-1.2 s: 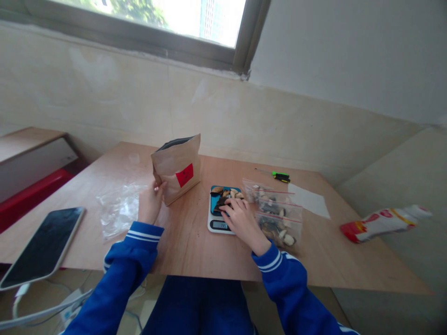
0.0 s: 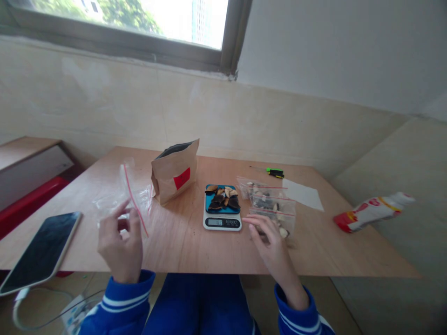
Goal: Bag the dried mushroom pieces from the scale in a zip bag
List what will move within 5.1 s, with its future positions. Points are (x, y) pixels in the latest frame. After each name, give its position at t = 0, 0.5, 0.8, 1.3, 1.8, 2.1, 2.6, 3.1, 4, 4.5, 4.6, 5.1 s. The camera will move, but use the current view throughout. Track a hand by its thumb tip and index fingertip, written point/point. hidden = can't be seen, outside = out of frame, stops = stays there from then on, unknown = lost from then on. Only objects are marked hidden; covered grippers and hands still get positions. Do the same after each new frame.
clear zip bag with red seal: (130, 203) (221, 220) (219, 214) (203, 216) (196, 197) (196, 196) (195, 198) (195, 199) (194, 199) (193, 199) (193, 199) (190, 202)
handful of dark dried mushroom pieces: (225, 203) (225, 203) (225, 203) (225, 203) (225, 203) (226, 199) (228, 203) (233, 197) (191, 200) (190, 202) (190, 202) hidden
single dark dried mushroom slice: hidden hidden hidden hidden hidden hidden (216, 237) (216, 237) (216, 237) (215, 243) (215, 241) (190, 216)
left hand: (136, 212)/(127, 201) (209, 240)/(206, 217) (214, 248)/(211, 226) (170, 226)/(176, 222) (180, 200)/(183, 193) (181, 197)/(187, 196) (181, 199)/(185, 201) (186, 199)/(187, 202) (182, 200)/(185, 200) (176, 201)/(180, 200) (177, 201)/(182, 201) (178, 203)/(183, 204)
right hand: (250, 226)/(242, 221) (222, 229)/(219, 228) (215, 231)/(215, 235) (223, 221)/(224, 231) (226, 208)/(226, 198) (222, 206)/(227, 199) (233, 204)/(230, 199) (235, 199)/(235, 195) (215, 204)/(205, 197) (217, 248)/(213, 239) (216, 241)/(213, 234) (220, 187)/(216, 179)

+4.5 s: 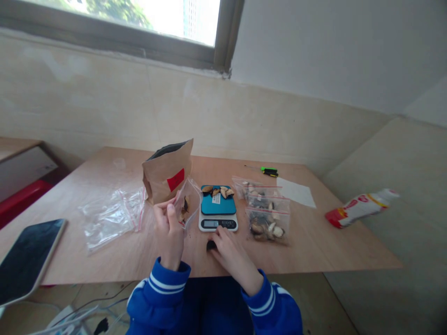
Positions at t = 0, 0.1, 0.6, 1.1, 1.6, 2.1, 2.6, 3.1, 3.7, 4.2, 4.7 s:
clear zip bag with red seal: (187, 205) (187, 205) (186, 208) (185, 210) (185, 210) (186, 210) (185, 212) (185, 214) (185, 221) (194, 236) (216, 227)
single dark dried mushroom slice: (211, 246) (211, 244) (185, 220) hidden hidden hidden hidden hidden hidden hidden hidden
handful of tan dried mushroom pieces: (212, 191) (212, 191) (212, 191) (208, 190) (208, 192) (191, 197) (180, 217) (182, 220) hidden hidden hidden
small bunch of pale dried mushroom pieces: (227, 193) (227, 193) hidden hidden hidden hidden (225, 194) (225, 186) (192, 223) hidden hidden
left hand: (169, 204)/(174, 203) (170, 205)/(176, 205) (172, 207)/(178, 208) (170, 210)/(175, 210) (168, 209)/(174, 211) (169, 209)/(175, 211) (165, 210)/(171, 213) (168, 210)/(174, 212) (167, 208)/(173, 210) (181, 206)/(190, 209) (195, 218)/(201, 212)
right hand: (214, 250)/(209, 241) (213, 244)/(209, 237) (216, 189)/(211, 180) (211, 195)/(206, 188) (210, 194)/(209, 191) (201, 195)/(198, 186) (211, 191)/(207, 185) (221, 189)/(221, 184) (212, 196)/(205, 187) (214, 211)/(213, 213) (246, 198)/(244, 211)

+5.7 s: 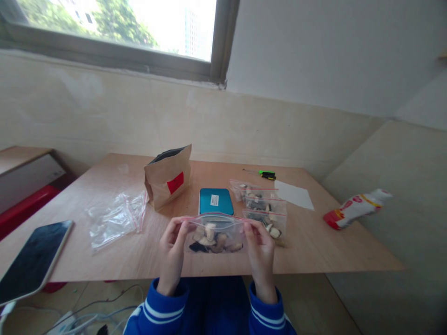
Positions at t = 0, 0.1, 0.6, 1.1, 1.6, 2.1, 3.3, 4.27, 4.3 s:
left hand: (187, 222)/(191, 223) (186, 221)/(190, 223) (186, 219)/(190, 222) (193, 225)/(197, 221) (198, 225)/(198, 225) (197, 226)/(197, 227) (205, 230)/(204, 229) (205, 233)/(203, 235) (205, 233)/(204, 235)
right hand: (246, 224)/(240, 224) (245, 223)/(240, 226) (245, 222)/(240, 224) (238, 227)/(235, 225) (238, 228)/(237, 231) (232, 230)/(230, 228) (227, 230)/(224, 230) stops

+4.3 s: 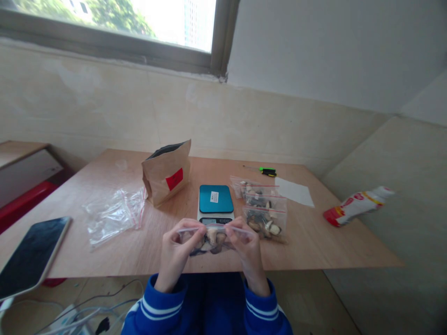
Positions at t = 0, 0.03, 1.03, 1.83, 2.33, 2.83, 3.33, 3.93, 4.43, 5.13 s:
clear zip bag with red seal: (213, 239) (213, 239) (214, 239) (215, 238) (215, 241) (216, 241) (212, 239) (207, 241) (206, 238) (197, 234)
left hand: (205, 229)/(203, 231) (205, 230)/(204, 232) (206, 231)/(208, 232) (208, 232)/(211, 231) (211, 237)/(214, 233) (208, 239)/(208, 233) (204, 235)/(205, 233) (201, 232)/(202, 233) (199, 232)/(202, 231) (177, 224)/(177, 225)
right hand: (227, 228)/(224, 231) (226, 229)/(224, 230) (219, 231)/(219, 229) (223, 230)/(222, 230) (224, 234)/(221, 231) (231, 228)/(228, 236) (221, 232)/(218, 229) (216, 233)/(213, 238) (212, 231)/(209, 235) (220, 230)/(216, 230)

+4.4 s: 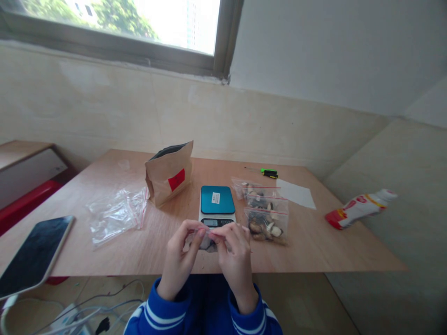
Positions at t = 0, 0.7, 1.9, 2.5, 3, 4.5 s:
clear zip bag with red seal: (208, 239) (198, 235) (204, 238) (214, 237) (255, 230) (261, 224)
left hand: (201, 233)/(204, 231) (179, 225)/(179, 225) (181, 223)/(179, 230) (186, 224)/(188, 234) (180, 219)/(188, 224) (169, 189)/(160, 175)
right hand: (213, 231)/(211, 236) (221, 231)/(218, 231) (235, 230)/(226, 232) (246, 224)/(241, 230) (281, 222)/(276, 227) (267, 217)/(274, 204)

